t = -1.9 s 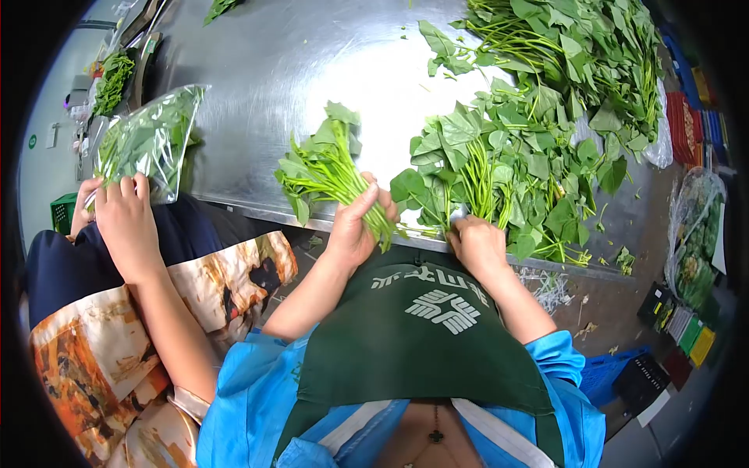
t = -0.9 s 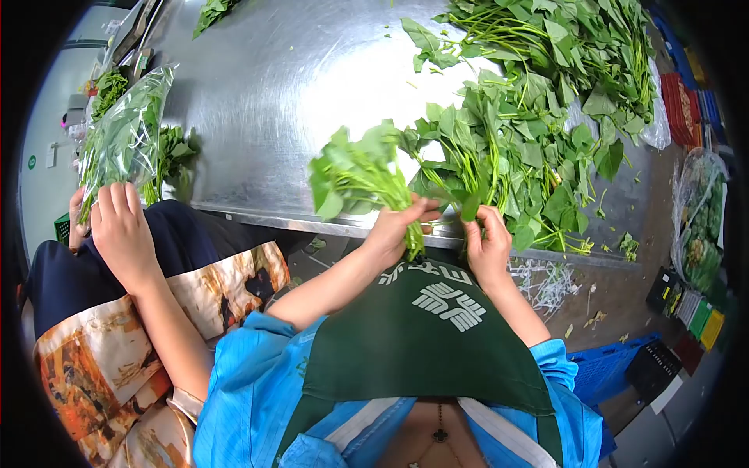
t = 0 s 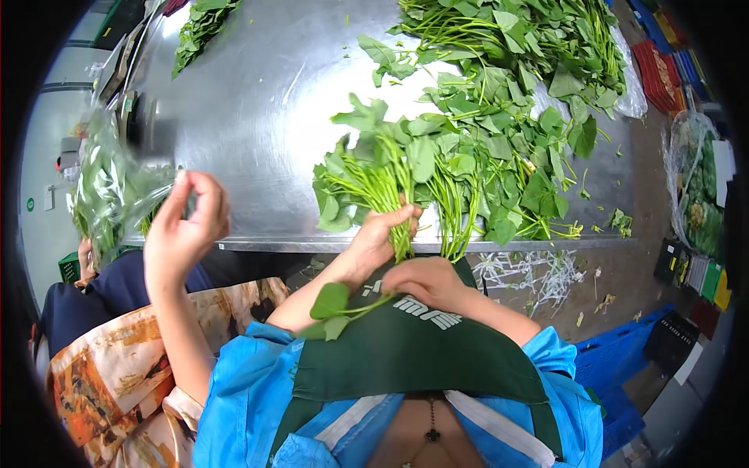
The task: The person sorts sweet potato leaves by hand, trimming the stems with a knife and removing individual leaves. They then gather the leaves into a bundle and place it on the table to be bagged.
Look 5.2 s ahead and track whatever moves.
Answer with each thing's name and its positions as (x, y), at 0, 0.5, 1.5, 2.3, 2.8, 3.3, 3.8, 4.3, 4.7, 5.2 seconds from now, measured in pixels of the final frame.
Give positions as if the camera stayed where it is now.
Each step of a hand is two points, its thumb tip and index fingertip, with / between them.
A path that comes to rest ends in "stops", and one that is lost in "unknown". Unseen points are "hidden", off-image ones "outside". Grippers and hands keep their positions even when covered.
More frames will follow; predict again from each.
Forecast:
bunch of sweet potato leaves: (372, 178) (345, 165) (385, 190) (380, 197) (372, 180) (348, 176) (379, 194) (389, 238) (423, 222) (420, 237)
single leafy sprig: (339, 310) (477, 201) hidden hidden hidden hidden hidden hidden hidden hidden
left hand: (410, 204)/(409, 201) (412, 218)/(411, 202) (425, 224)/(420, 216) (403, 234)/(405, 221) (420, 257)/(417, 224) (412, 253)/(407, 231) (396, 245)/(394, 228) (384, 228)/(389, 221) (246, 154)/(240, 150) (267, 154)/(262, 149)
right hand: (401, 280)/(390, 280) (443, 217)/(437, 213) (435, 239)/(433, 226) (428, 240)/(421, 235) (403, 272)/(415, 249) (451, 243)/(451, 223) (527, 188)/(528, 166) (401, 249)/(396, 231) (482, 211)/(486, 203) (611, 159)/(607, 152)

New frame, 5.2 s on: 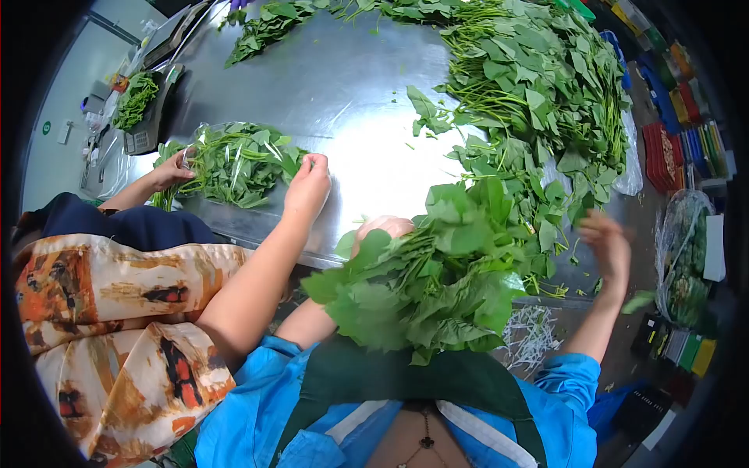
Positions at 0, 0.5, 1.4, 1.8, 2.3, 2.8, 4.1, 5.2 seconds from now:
bunch of sweet potato leaves: (427, 271) (416, 264) (432, 247) (419, 244) (435, 247) (422, 239) (355, 73) (285, 74)
left hand: (310, 165)/(308, 160) (279, 174)/(276, 167) (386, 195)/(392, 188) (402, 176)/(404, 170) (421, 177)/(427, 174) (406, 180)/(409, 173) (383, 127)/(376, 121) (260, 81)/(255, 76)
right hand: (599, 223)/(597, 217) (560, 235)/(558, 238) (522, 255)/(524, 190) (482, 309)/(481, 300) (499, 206)/(505, 190) (620, 199)/(626, 188) (499, 216)/(501, 206) (488, 212)/(493, 208)

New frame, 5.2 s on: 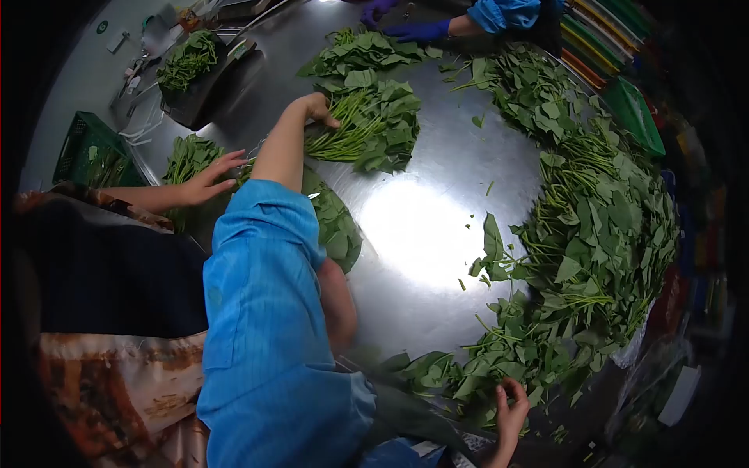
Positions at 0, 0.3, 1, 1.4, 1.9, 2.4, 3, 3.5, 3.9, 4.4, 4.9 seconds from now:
curved knife with wooden handle: hidden hidden hidden hidden hidden (543, 406) (562, 402) (552, 407) (547, 419) (541, 384) (549, 395)
small handful of leafy stems: (585, 304) (585, 304) (585, 304) (585, 304) (585, 304) (605, 310) (539, 392) (506, 381) (520, 392) hidden hidden
heap of loose leaf scraps: (497, 357) (497, 357) (497, 357) (497, 357) (497, 372) (508, 377) (508, 377) (508, 377) (508, 377) (510, 374) (557, 398)
left hand: (335, 127)/(332, 112) (345, 124)/(342, 113) (360, 135)/(361, 130) (479, 319)/(506, 300) (538, 384)/(537, 375) (619, 306)/(622, 294) (551, 375)/(560, 362) (515, 375)/(513, 361) (461, 374)/(464, 343) (513, 385)/(527, 351) (544, 444)/(549, 434)
right hand: (501, 388)/(506, 382) (500, 388)/(506, 382) (487, 414)/(496, 407) (476, 446)/(485, 442) (528, 404)/(537, 398) (543, 415)/(549, 410) (559, 412)/(555, 403) (544, 417)/(547, 404) (535, 431)/(540, 420) (537, 390)/(535, 381) (568, 421)/(573, 414)

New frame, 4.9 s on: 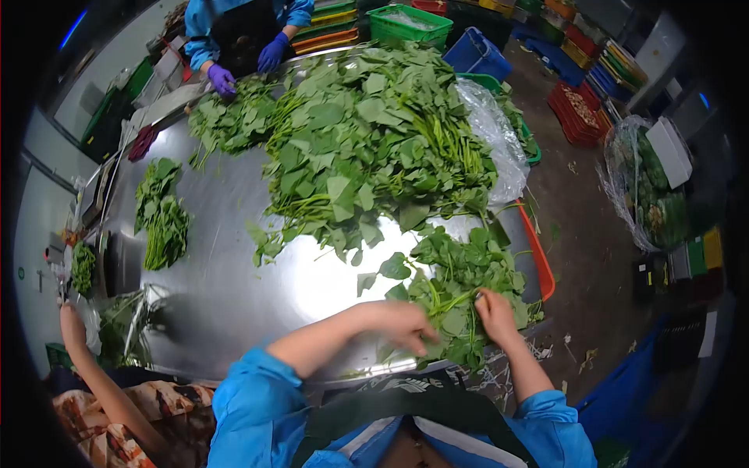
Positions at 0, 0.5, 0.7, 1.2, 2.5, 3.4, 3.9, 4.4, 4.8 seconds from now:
long-stemmed bunch of sweet potato leaves: (451, 138) (440, 122) (433, 121) (442, 119) (447, 98) (259, 309) (262, 306) (284, 311) (297, 340)
curved knife with wooden handle: (425, 296) (454, 296) stops
left hand: (424, 349)/(434, 333) (420, 314)/(422, 297) (415, 311)/(414, 300) (415, 310)/(412, 299) (404, 319)/(402, 304) (283, 343)/(291, 336) (288, 342)/(296, 333) (299, 349)/(305, 339) (317, 367)/(321, 357)
right hand: (481, 299)/(484, 288) (462, 157)/(481, 145) (457, 144)/(478, 135) (472, 128)/(484, 119) (478, 127)/(489, 102) (306, 339)/(320, 298) (296, 348)/(299, 334) (305, 361)/(310, 353) (318, 386)/(314, 376)

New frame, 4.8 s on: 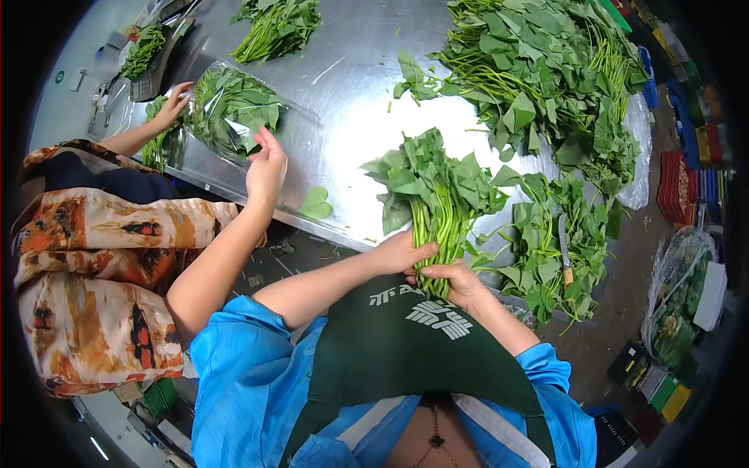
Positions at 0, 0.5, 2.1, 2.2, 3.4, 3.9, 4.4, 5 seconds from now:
long-stemmed bunch of sweet potato leaves: (435, 205) (471, 237) (463, 266) (464, 265) (517, 228) (485, 253) (441, 223) (427, 264)
curved knife with wooden handle: (564, 250) (564, 250) (516, 233) (518, 230) (539, 215) stops
left hand: (434, 247)/(432, 236) (482, 289)/(508, 281) (510, 249)/(510, 227) (511, 252)/(509, 233) (539, 279)/(556, 202) (459, 290)/(462, 256) (448, 223)/(444, 211) (392, 291)/(412, 254)
right hand: (426, 269)/(417, 254) (468, 319)/(458, 306) (530, 262)/(545, 251) (533, 258)/(548, 249) (498, 230)/(501, 201) (464, 288)/(472, 253) (450, 211)/(436, 212) (488, 301)/(492, 286)

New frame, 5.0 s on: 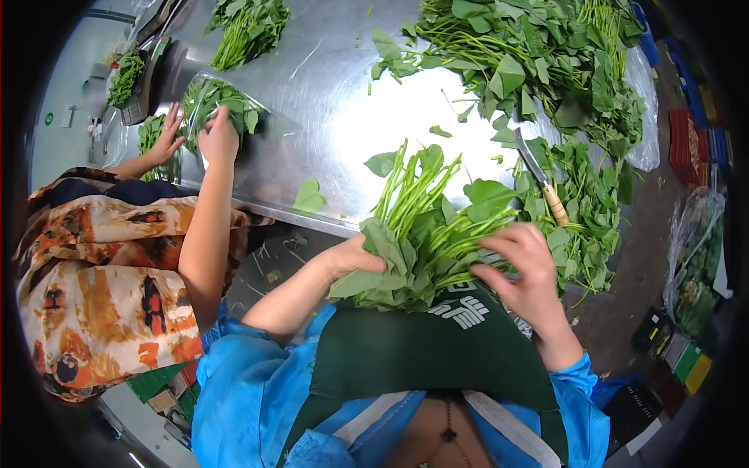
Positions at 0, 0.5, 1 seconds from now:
thin leafy sprig: (491, 255) (597, 194) hidden
left hand: (383, 271)/(405, 232) (384, 296)/(404, 261) (383, 298)/(406, 262)
right hand: (481, 273)/(484, 257) (589, 190)/(581, 183) (463, 245)/(464, 215)

